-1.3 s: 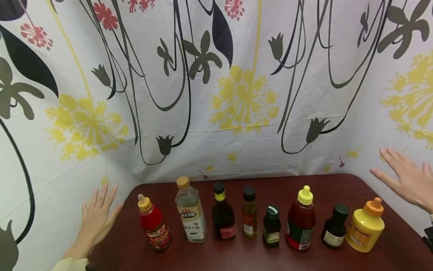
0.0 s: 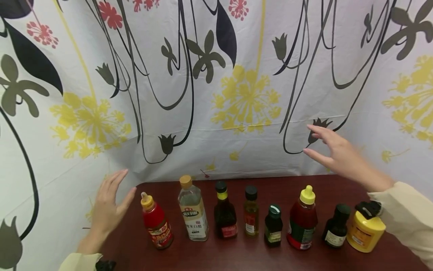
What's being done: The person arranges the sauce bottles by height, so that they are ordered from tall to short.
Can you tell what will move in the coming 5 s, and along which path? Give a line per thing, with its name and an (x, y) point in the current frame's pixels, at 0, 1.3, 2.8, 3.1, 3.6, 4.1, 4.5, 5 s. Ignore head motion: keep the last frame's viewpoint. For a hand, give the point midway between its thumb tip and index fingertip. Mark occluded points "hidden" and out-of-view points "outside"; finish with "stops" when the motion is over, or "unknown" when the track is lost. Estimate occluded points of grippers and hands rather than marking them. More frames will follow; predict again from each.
left hand: (134, 180) (134, 178) (154, 198) stops
right hand: (310, 139) (205, 161) (185, 184) stops

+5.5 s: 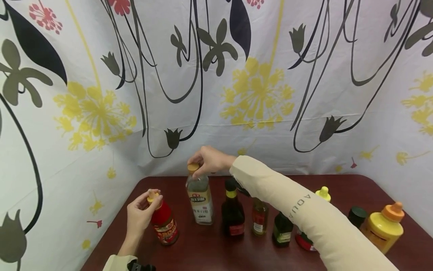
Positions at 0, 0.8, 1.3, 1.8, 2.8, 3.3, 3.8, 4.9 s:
clear vinegar bottle with tan cap: (200, 196) (197, 181) stops
right hand: (194, 173) (192, 158) (193, 160) (194, 158) (204, 140) (232, 136) (270, 146) (320, 194)

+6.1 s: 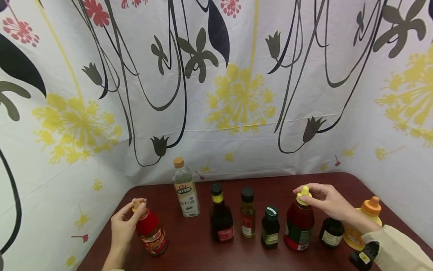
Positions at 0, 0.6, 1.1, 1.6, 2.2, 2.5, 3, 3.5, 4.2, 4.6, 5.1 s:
small red chili sauce bottle with orange nozzle: (150, 230) (153, 226) (160, 214) (178, 206) (198, 201) (202, 201) (208, 195) (209, 194) (209, 194) (209, 194) (206, 190)
left hand: (146, 202) (151, 196) (162, 184) (184, 177) (205, 173) (210, 172) (216, 168) (218, 170) (215, 167) (214, 166) (213, 163)

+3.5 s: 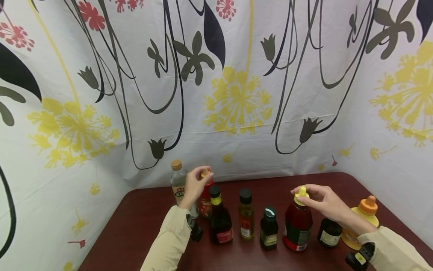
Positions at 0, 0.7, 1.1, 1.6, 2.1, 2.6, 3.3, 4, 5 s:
left hand: (216, 171) (212, 169) (212, 168) (210, 165) (212, 163) (213, 159) (223, 174) (228, 190) (227, 191)

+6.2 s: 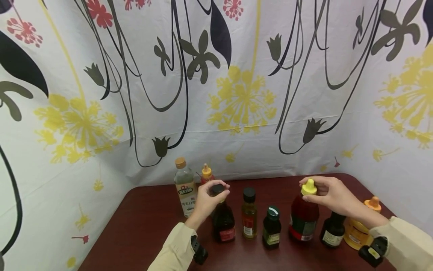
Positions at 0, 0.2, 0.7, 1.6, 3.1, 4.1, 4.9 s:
large dark red sauce bottle with yellow nozzle: (304, 214) (304, 206) (291, 187) (252, 176) (228, 187) stops
right hand: (304, 191) (305, 183) (290, 164) (249, 156) (225, 170) (226, 170) (236, 165)

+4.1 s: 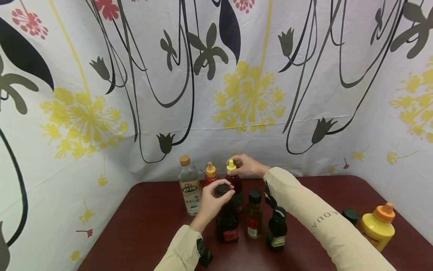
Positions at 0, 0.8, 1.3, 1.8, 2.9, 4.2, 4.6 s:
right hand: (231, 170) (243, 164) (261, 163) (293, 161) (378, 198) (381, 209) (381, 208)

